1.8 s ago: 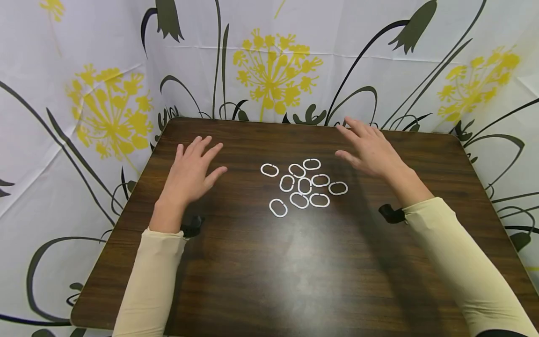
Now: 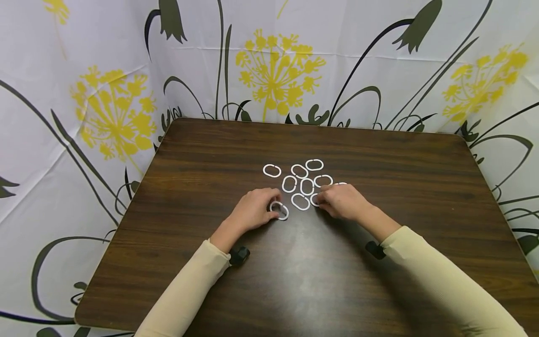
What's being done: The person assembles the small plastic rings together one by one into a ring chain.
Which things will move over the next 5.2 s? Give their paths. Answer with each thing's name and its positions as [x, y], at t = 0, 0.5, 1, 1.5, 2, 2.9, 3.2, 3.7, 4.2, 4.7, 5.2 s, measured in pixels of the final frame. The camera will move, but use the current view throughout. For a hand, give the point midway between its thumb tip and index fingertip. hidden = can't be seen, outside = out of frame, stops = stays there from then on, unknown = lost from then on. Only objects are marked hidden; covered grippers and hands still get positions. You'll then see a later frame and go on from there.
white plastic ring: [279, 211] [280, 209] [280, 199] [284, 191] [286, 189] [285, 187] [284, 184] [281, 183] stops
white plastic ring: [319, 200] [321, 195] [314, 181] [299, 180] [288, 184] [289, 185] [286, 190] [280, 191] [276, 191] stops
left hand: [269, 208] [267, 207] [266, 196] [268, 190] [269, 188] [268, 187] [266, 185] [263, 182] stops
right hand: [309, 205] [311, 197] [308, 183] [292, 177] [282, 182] [283, 184] [282, 185] [288, 195] [287, 209] [290, 208] [290, 202]

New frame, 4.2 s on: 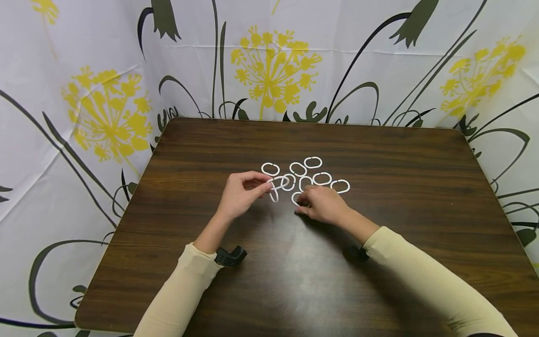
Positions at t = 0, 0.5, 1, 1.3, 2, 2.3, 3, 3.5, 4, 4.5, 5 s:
white plastic ring: [301, 199] [298, 201] [296, 200] [298, 187] [293, 169] [287, 173] [278, 178] [276, 180] [280, 176] [283, 171] [281, 169]
right hand: [286, 208] [289, 207] [289, 201] [287, 190] [286, 167] [280, 170] [272, 179] [270, 180] [273, 177] [277, 172] [277, 171]

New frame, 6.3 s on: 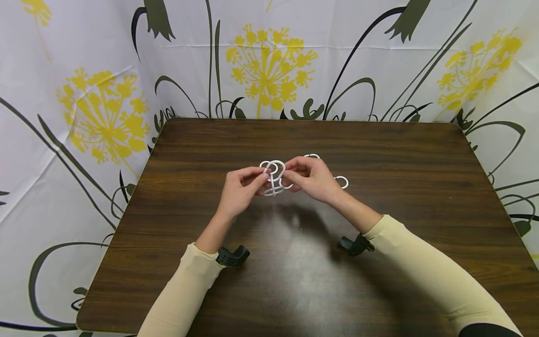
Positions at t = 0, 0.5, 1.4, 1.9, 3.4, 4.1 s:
white plastic ring: [339, 183] [338, 183] [338, 183] [338, 183] [284, 168] [273, 172]
right hand: [273, 173] [294, 164] [327, 187] [329, 187] [280, 169] [268, 176]

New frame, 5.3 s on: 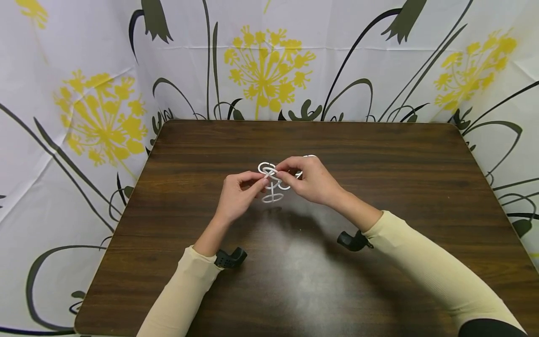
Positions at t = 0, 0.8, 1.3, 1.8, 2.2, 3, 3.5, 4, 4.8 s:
white plastic ring: [272, 174] [278, 164] [274, 163] [272, 166] [272, 167] [272, 168] stops
right hand: [266, 174] [272, 164] [270, 164] [268, 167] [269, 169] [270, 181] [261, 182] [267, 187] [269, 167]

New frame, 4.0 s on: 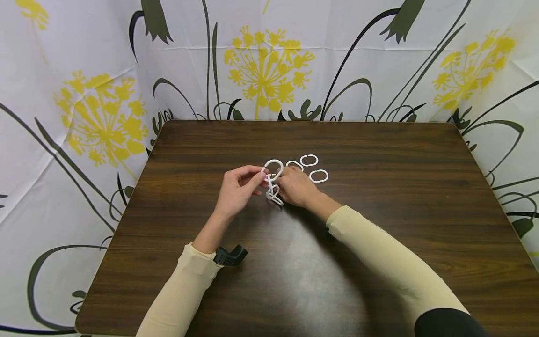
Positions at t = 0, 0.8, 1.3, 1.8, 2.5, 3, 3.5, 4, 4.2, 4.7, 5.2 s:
white plastic ring: [269, 166] [273, 163] [284, 138] [281, 152] [269, 165] [266, 166] [265, 165] [273, 157] [273, 155] [269, 154] [267, 158]
right hand: [267, 187] [268, 167] [276, 144] [275, 155] [263, 168] [261, 171] [261, 170] [267, 161] [269, 159] [266, 160] [265, 162]

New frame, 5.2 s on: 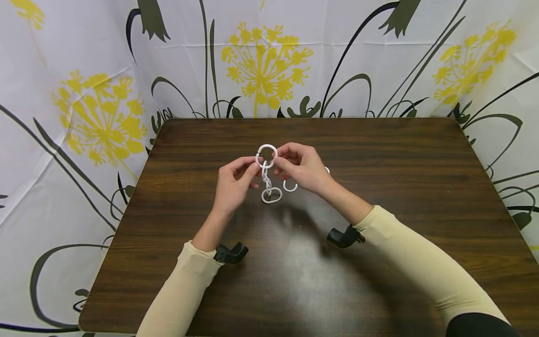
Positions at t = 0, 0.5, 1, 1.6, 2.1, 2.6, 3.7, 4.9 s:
white plastic ring: hidden hidden hidden [319, 173] [320, 169] [307, 154] [268, 157] [266, 160]
right hand: [264, 160] [270, 161] [298, 166] [309, 177] [310, 174] [298, 156] [264, 161] [260, 165]

